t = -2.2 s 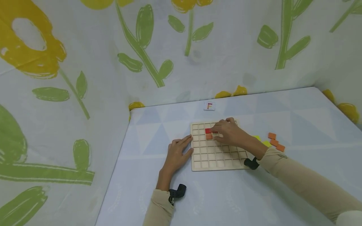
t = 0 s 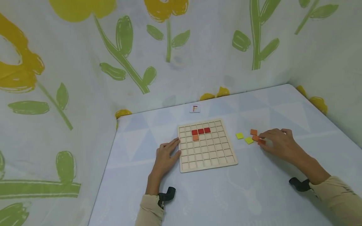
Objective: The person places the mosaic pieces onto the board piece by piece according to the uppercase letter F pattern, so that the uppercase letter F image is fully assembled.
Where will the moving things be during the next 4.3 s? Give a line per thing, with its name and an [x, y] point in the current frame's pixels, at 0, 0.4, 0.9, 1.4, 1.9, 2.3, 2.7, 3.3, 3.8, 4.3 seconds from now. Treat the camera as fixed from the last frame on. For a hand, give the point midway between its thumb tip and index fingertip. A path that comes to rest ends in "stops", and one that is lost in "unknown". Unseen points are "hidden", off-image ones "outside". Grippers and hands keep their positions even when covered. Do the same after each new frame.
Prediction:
orange square tile: [261, 142] [261, 142] [259, 140] [248, 138] [235, 137] [228, 136] [220, 138] [210, 139] [202, 141] [197, 143]
right hand: [260, 142] [261, 143] [259, 141] [248, 139] [236, 139] [228, 138] [220, 139] [209, 141] [200, 143] [196, 144]

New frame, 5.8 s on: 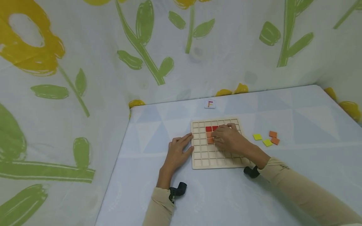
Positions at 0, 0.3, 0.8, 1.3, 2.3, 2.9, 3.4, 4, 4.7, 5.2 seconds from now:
orange square tile: [275, 141] [275, 141] hidden hidden [276, 141] [264, 140] [254, 140] [246, 141] [235, 141] [229, 142]
right hand: [213, 141] [225, 140] [248, 141] [263, 141] [274, 141] [264, 142] [255, 142] [244, 143] [234, 144] [228, 144]

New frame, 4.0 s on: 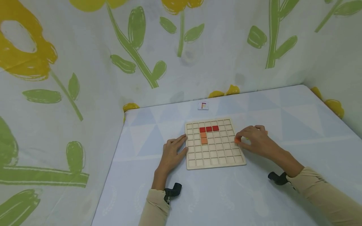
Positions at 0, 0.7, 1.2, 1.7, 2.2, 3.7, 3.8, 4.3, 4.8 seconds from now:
orange square tile: [238, 140] [228, 140] [221, 141] [215, 142] [210, 144] [205, 147] stops
right hand: [237, 142] [227, 143] [221, 143] [214, 144] [208, 146] [207, 146] [210, 146] [222, 143] [236, 140]

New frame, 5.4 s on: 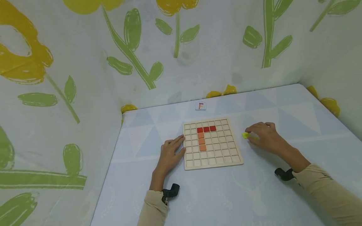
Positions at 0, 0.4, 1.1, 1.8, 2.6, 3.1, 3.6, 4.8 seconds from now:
orange square tile: hidden hidden [260, 131] [256, 133] [244, 137] [237, 141] [230, 145] [213, 152]
right hand: [247, 135] [254, 133] [261, 132] [256, 133] [244, 139] [236, 142] [230, 145] [212, 153]

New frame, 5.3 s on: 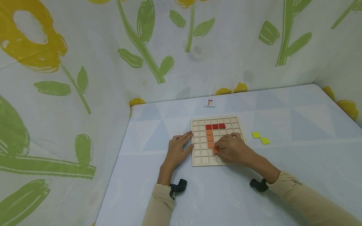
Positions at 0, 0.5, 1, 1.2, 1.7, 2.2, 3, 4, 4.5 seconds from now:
yellow square tile: [265, 141] [265, 141] [265, 141] [265, 141] [265, 141] [265, 141] [265, 141] [262, 140] [254, 138]
right hand: [215, 151] [212, 152] [214, 151] [219, 150] [232, 146] [246, 142] [259, 139] [263, 141] [255, 139]

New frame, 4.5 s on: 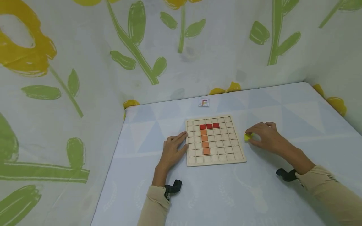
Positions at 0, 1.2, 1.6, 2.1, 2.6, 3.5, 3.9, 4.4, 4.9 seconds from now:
yellow square tile: [247, 137] [231, 136] [225, 136] [219, 137] [216, 137] [210, 137] stops
right hand: [248, 138] [231, 137] [226, 137] [219, 137] [216, 138] [211, 138] [211, 137] [217, 137] [227, 136]

